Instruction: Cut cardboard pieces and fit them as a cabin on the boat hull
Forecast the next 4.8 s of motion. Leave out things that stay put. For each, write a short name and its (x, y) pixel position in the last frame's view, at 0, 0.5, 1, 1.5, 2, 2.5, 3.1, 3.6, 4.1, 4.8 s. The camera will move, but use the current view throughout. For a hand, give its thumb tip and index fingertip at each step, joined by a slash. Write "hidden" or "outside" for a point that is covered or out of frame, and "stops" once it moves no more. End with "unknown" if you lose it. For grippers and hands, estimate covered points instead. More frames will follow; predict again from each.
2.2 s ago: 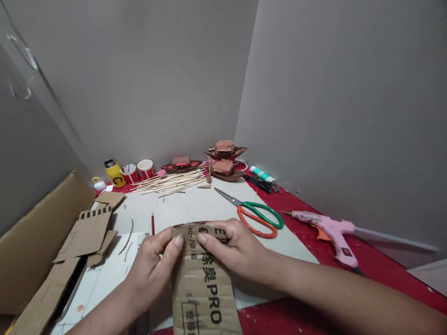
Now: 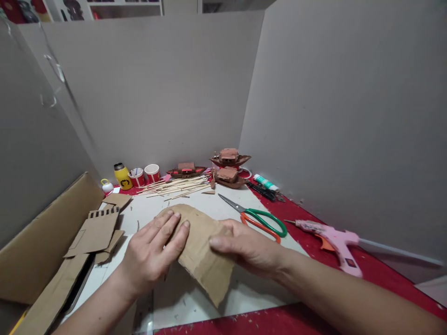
printed brown cardboard piece: (202, 249) (207, 233) (201, 226) (201, 232) (201, 230) (201, 234) (203, 239) (209, 251) (204, 258) (203, 258)
brown cardboard boat hull: (202, 246) (202, 246) (202, 246) (202, 246) (202, 246) (202, 247) (204, 242) (210, 245) (203, 264) (201, 266)
left hand: (173, 244)/(187, 226) (180, 230)/(195, 224) (180, 227)/(196, 223) (180, 228)/(193, 225) (181, 229)/(193, 226) (182, 231)/(193, 231) (184, 233)/(194, 232) (188, 240)/(199, 236) (183, 253)/(191, 255) (185, 252)/(188, 256)
right hand: (213, 239)/(199, 248) (217, 233)/(204, 229) (210, 230)/(208, 231) (211, 242)/(212, 242) (211, 238)/(212, 241) (215, 247)/(218, 251) (217, 252)/(220, 254) (234, 255)/(232, 270) (220, 266)/(225, 270) (222, 268)/(224, 269)

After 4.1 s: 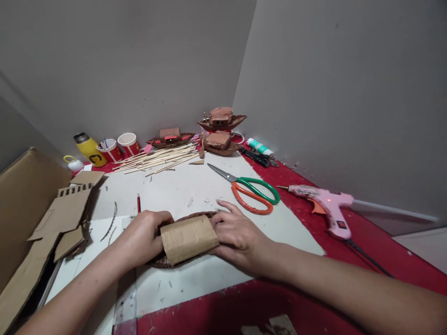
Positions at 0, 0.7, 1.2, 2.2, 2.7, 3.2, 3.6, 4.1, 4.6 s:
printed brown cardboard piece: (189, 239) (188, 238) (193, 235) (197, 216) (196, 217) (197, 216) (196, 216) (195, 219) (194, 219)
brown cardboard boat hull: (187, 246) (186, 248) (185, 243) (194, 222) (199, 223) (199, 222) (197, 222) (192, 221) (197, 221)
left hand: (165, 237)/(174, 236) (168, 234)/(171, 237) (158, 217)/(171, 201) (157, 195)/(153, 195) (183, 216)/(176, 213) (185, 214)/(178, 210) (182, 214)/(175, 206) (140, 197)/(134, 187) (139, 196)/(142, 193)
right hand: (207, 246)/(212, 248) (208, 247)/(211, 247) (210, 244)/(210, 247) (210, 231)/(208, 230) (229, 223)/(226, 218) (215, 205)/(204, 205) (214, 205)/(203, 205) (214, 206)/(204, 206) (235, 209)/(223, 180)

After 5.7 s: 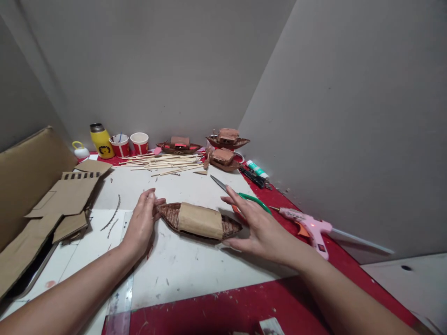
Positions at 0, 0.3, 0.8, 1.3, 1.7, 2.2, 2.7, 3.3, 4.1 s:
printed brown cardboard piece: (200, 221) (200, 221) (209, 219) (215, 205) (203, 207) (155, 191) (159, 204) (203, 247) (250, 199)
brown cardboard boat hull: (199, 224) (198, 224) (201, 223) (203, 215) (195, 221) (149, 214) (154, 223) (182, 250) hidden
left hand: (152, 192)/(156, 191) (155, 193)/(158, 191) (156, 192)/(162, 187) (171, 198)/(168, 182) (184, 211)/(184, 195) (149, 183)/(169, 190) (153, 191)/(173, 202) (190, 221)/(196, 204) unknown
right hand: (224, 239)/(227, 186) (222, 247)/(214, 197) (215, 241)/(216, 191) (217, 235)/(224, 185) (212, 254)/(219, 190) (225, 238)/(222, 192) (223, 234)/(215, 198) (231, 227)/(214, 209) (277, 191)/(264, 203)

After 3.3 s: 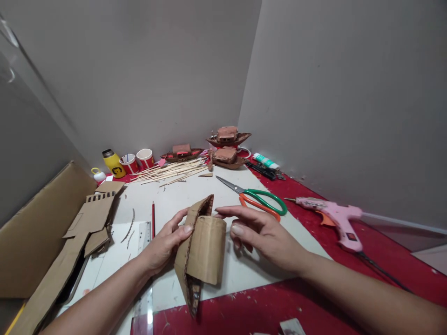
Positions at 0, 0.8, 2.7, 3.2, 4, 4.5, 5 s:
printed brown cardboard piece: (207, 248) (242, 198) (93, 185) (122, 195) hidden (175, 168) (190, 175)
brown cardboard boat hull: (190, 253) hidden (172, 233) stops
scissors with green and orange handles: (255, 197) (255, 197) (247, 196) (244, 196) (274, 235) (274, 245) (288, 255)
right hand: (229, 226)/(215, 211) (266, 186)/(261, 199) (268, 208)/(263, 205) (260, 206)/(260, 204) (271, 262)/(242, 237) (271, 272)/(235, 241) (302, 289)/(245, 253)

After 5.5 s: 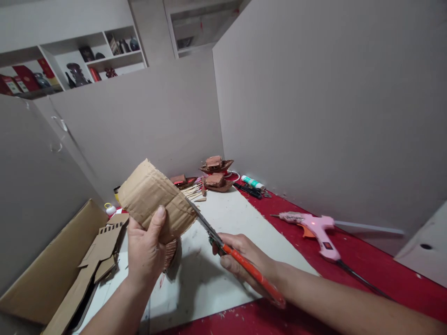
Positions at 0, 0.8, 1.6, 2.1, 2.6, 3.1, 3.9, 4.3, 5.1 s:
printed brown cardboard piece: (156, 200) (155, 203) (160, 207) (170, 212) (176, 218) (178, 220) (188, 226) (198, 232) (179, 232)
scissors with green and orange handles: (233, 253) (227, 250) (227, 249) (231, 248) (230, 244) (230, 247) (231, 244) (232, 241) (228, 228)
left hand: (163, 207)/(148, 190) (163, 204)/(150, 187) (161, 203)/(153, 187) (170, 206)/(160, 188) (174, 207)/(164, 189) (170, 207)/(164, 191) (183, 210)/(175, 193) (193, 215)/(186, 199) (170, 202)/(173, 199)
right hand: (220, 263)/(225, 260) (213, 265)/(228, 260) (213, 264)/(231, 259) (215, 261)/(234, 258) (214, 254)/(228, 252) (217, 260)/(231, 257) (217, 257)/(226, 260) (216, 248)/(219, 245) (213, 234)/(235, 244)

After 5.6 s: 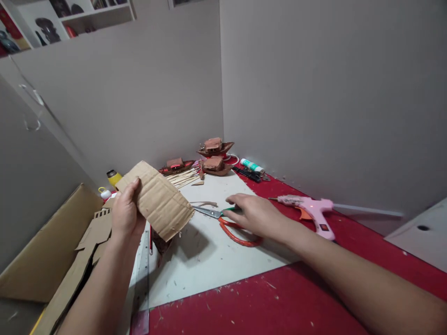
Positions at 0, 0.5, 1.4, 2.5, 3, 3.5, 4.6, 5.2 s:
printed brown cardboard piece: (157, 199) (192, 211) (182, 196) (184, 190) (188, 186) (187, 207) (172, 229) (180, 227)
brown cardboard boat hull: (162, 241) (162, 241) (162, 241) (164, 230) (183, 233) (184, 235) (202, 251) (202, 251)
scissors with green and orange handles: (229, 221) (232, 230) stops
left hand: (142, 178)/(142, 176) (165, 186)/(167, 181) (156, 204)/(161, 184) (162, 200)/(165, 209) (169, 228)/(174, 232) (174, 194)/(181, 198) (162, 215)/(171, 203) (167, 213)/(175, 201)
right hand: (223, 213)/(225, 210) (219, 214)/(217, 221) (186, 214)/(192, 191) (187, 202)/(186, 195) (189, 205)/(193, 198) (191, 219)/(193, 213) (195, 234)/(188, 229) (200, 235)/(191, 224)

